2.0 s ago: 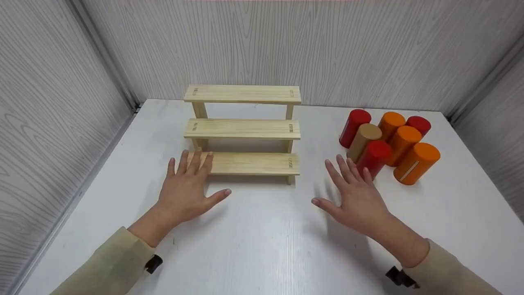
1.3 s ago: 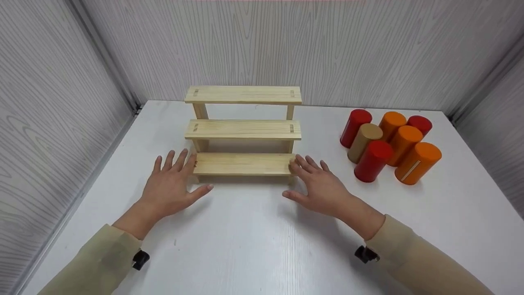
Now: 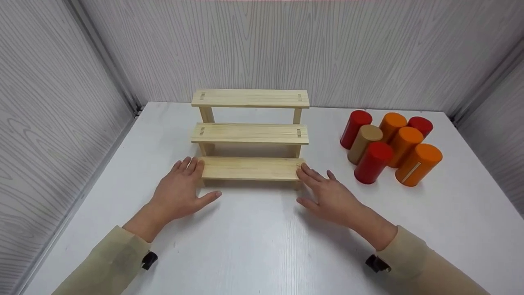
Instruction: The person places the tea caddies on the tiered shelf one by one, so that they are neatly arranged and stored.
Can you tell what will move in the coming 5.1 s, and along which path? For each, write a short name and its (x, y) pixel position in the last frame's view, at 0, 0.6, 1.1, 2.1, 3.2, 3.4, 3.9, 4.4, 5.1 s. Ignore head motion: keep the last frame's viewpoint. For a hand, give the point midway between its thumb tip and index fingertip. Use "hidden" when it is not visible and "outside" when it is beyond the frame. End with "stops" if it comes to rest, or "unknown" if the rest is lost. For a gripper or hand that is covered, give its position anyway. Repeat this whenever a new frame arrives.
three-tier wooden shelf: (250, 136) (269, 142) (280, 146) (292, 156) stops
left hand: (206, 173) (222, 179) (232, 184) (243, 197) (243, 194) (242, 190) (241, 179) stops
right hand: (293, 181) (312, 191) (323, 196) (339, 210) (340, 210) (340, 210) (340, 210) (339, 208) (385, 178)

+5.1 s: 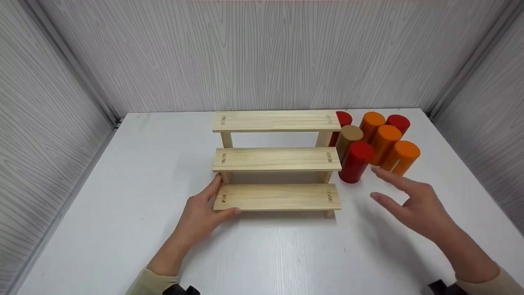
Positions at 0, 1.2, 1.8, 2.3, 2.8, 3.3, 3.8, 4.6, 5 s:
orange tea caddy with pale stripe: (400, 160) (400, 160) (397, 161) (397, 161) (398, 164) (401, 164) (386, 166) (333, 162) (300, 170)
right hand: (368, 178) (407, 143) (401, 146) (401, 147) (404, 149) (405, 150) (391, 151) (336, 148) (303, 153)

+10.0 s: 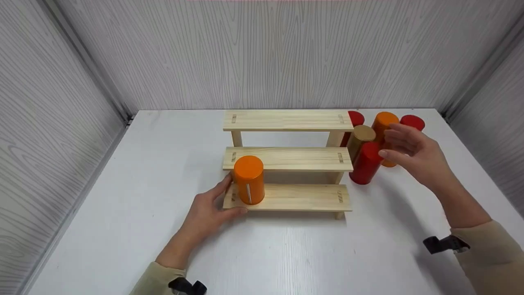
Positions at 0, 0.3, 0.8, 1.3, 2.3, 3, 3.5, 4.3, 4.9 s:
red tea caddy: (367, 163) (367, 163) (367, 163) (367, 164) (366, 163) (370, 165) (377, 162) (381, 167) (366, 173)
right hand: (379, 134) (377, 140) (374, 145) (371, 147) (371, 148) (374, 148) (380, 146) (384, 149) (371, 155)

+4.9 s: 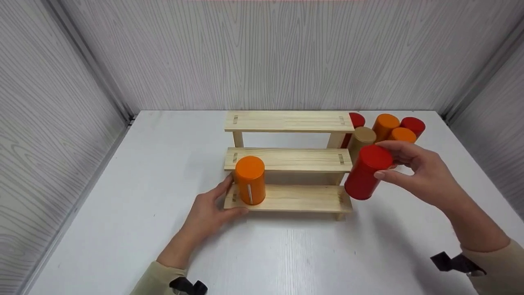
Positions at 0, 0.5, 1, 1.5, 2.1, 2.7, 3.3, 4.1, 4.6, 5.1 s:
red tea caddy: (368, 172) (346, 174) (331, 177) (326, 179) stops
right hand: (372, 156) (348, 159) (332, 161) (325, 163) (324, 165) (323, 166) (323, 168) (323, 167) stops

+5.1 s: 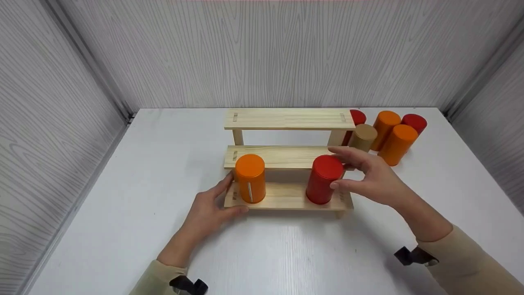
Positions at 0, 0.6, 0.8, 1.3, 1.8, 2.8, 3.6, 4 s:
right hand: (327, 163) (373, 134) (394, 123) (420, 119) (419, 125) (406, 130) (397, 132) (396, 133)

